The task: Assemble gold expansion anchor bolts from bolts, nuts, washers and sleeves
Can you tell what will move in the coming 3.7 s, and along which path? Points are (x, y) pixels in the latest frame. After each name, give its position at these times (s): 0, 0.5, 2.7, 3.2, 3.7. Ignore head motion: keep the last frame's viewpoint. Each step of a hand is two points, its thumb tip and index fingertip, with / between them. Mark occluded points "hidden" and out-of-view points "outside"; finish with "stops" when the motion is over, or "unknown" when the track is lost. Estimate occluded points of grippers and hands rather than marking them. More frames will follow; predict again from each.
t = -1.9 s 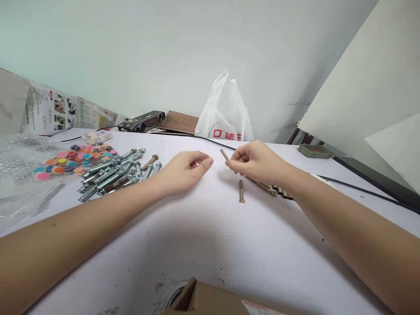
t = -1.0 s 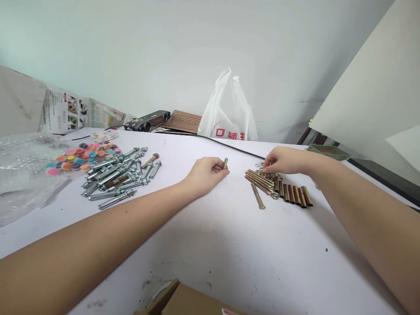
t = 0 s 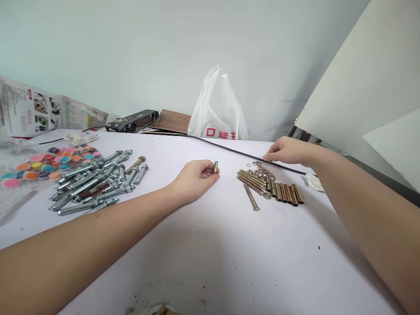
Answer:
gold washer: hidden hidden hidden (261, 162) (218, 160)
right hand: (264, 160)/(268, 161) (267, 170)/(267, 169) (268, 176)/(274, 171) (260, 163)/(266, 164) (220, 155)/(221, 159)

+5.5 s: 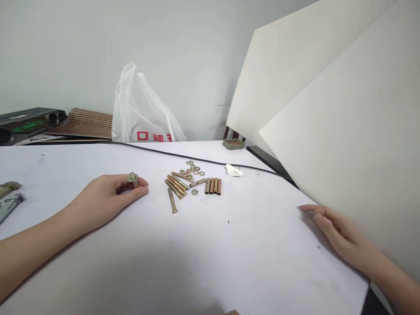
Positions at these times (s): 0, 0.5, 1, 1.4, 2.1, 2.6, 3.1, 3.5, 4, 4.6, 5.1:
gold bolt: (133, 179) (133, 178) (133, 181) (135, 182) (139, 184) (139, 184) (138, 183) (133, 182) (138, 185) (138, 184) (141, 183)
long gold sleeve: hidden (339, 235) (292, 216) (204, 209) (196, 203) stops
gold washer: (133, 178) (133, 177) (133, 180) (134, 180) (138, 181) (138, 181) (138, 181) (132, 180) (137, 182) (138, 182) (141, 180)
gold hex nut: hidden hidden hidden hidden hidden hidden hidden hidden (129, 178) (131, 180) (141, 178)
left hand: (151, 187)/(147, 191) (152, 187)/(146, 190) (149, 188)/(146, 193) (149, 189)/(146, 194) (146, 190)/(144, 198) (148, 190)/(145, 196) (147, 192)/(148, 194) (148, 189)/(147, 194) (148, 191)/(145, 199) (147, 192)/(146, 200) (149, 192)/(150, 194)

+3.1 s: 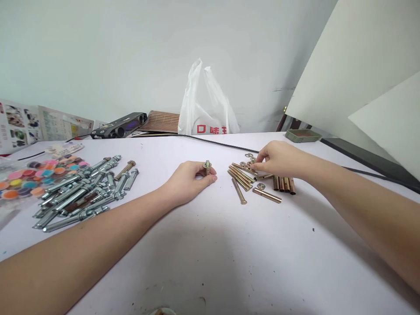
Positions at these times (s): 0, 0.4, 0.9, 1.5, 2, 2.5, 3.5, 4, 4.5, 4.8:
gold bolt: (207, 167) (203, 166) (207, 169) (207, 168) (209, 168) (207, 167) (136, 182) stops
gold bolt: (238, 191) (238, 191) (238, 191) (238, 191) (238, 191) (238, 191) (226, 160) (228, 158) (224, 164) (221, 166)
short gold sleeve: (264, 177) (264, 177) (264, 177) (264, 177) (264, 177) (264, 177) (264, 177) (264, 177) (259, 157) (232, 149)
left hand: (217, 176)/(215, 179) (218, 174)/(214, 178) (217, 176)/(213, 182) (216, 177)/(214, 184) (217, 177)/(216, 179) (218, 177)/(217, 179) (229, 166)/(227, 179) (233, 158)/(233, 160) (225, 176)/(226, 166) (224, 177)/(228, 171)
right hand: (253, 167)/(260, 171) (250, 169)/(263, 174) (206, 155)/(222, 173) (211, 162)/(202, 159) (223, 151)/(222, 166) (243, 144)/(244, 172) (228, 164)/(234, 175) (242, 165)/(239, 166) (260, 166)/(259, 164) (233, 153)/(228, 157)

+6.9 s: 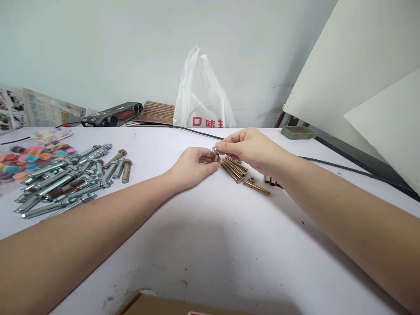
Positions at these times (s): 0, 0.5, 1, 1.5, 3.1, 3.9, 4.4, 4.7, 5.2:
gold hex nut: (252, 180) (252, 180) (251, 176) (242, 161) (217, 150) (258, 247) (257, 176) (256, 154) (253, 154)
right hand: (215, 148)/(221, 156) (248, 164)/(256, 165) (251, 180)/(265, 184) (245, 167)/(250, 170) (220, 151)/(213, 143) (254, 222)/(256, 208) unknown

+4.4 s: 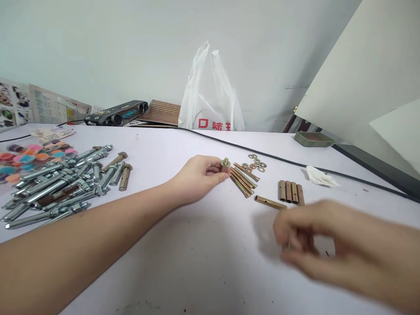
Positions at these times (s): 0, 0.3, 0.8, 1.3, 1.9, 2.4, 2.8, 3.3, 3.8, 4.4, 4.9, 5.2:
gold hex nut: (270, 191) (269, 163) (265, 162) (224, 160) (225, 161) (225, 160) (225, 159) (226, 160) (226, 160) (224, 160) (226, 161) (223, 159)

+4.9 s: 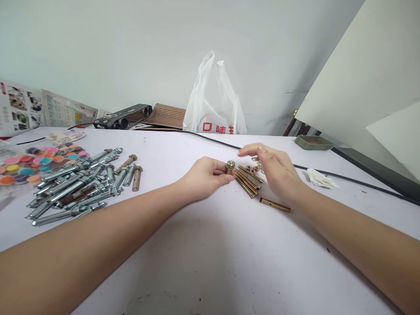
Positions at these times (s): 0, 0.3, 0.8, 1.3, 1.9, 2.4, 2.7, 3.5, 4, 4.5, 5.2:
gold bolt: (230, 169) (227, 167) hidden hidden (115, 174) stops
gold bolt: hidden hidden hidden (235, 169) (221, 169) (223, 168) stops
short gold sleeve: (229, 171) (227, 170) hidden hidden (110, 180) stops
long gold sleeve: (275, 205) (275, 205) (275, 205) (275, 205) (275, 205) (275, 205) (275, 205) (271, 203) (228, 156) (222, 169) (224, 169)
right hand: (257, 147)/(239, 161) (263, 151)/(252, 176) (246, 169)/(252, 184) (241, 179)/(258, 191) (260, 160)/(261, 163) (262, 172)/(267, 175) (260, 172)/(267, 172) (269, 206)/(283, 206) (230, 156)/(226, 163) (261, 172)/(281, 178) unknown

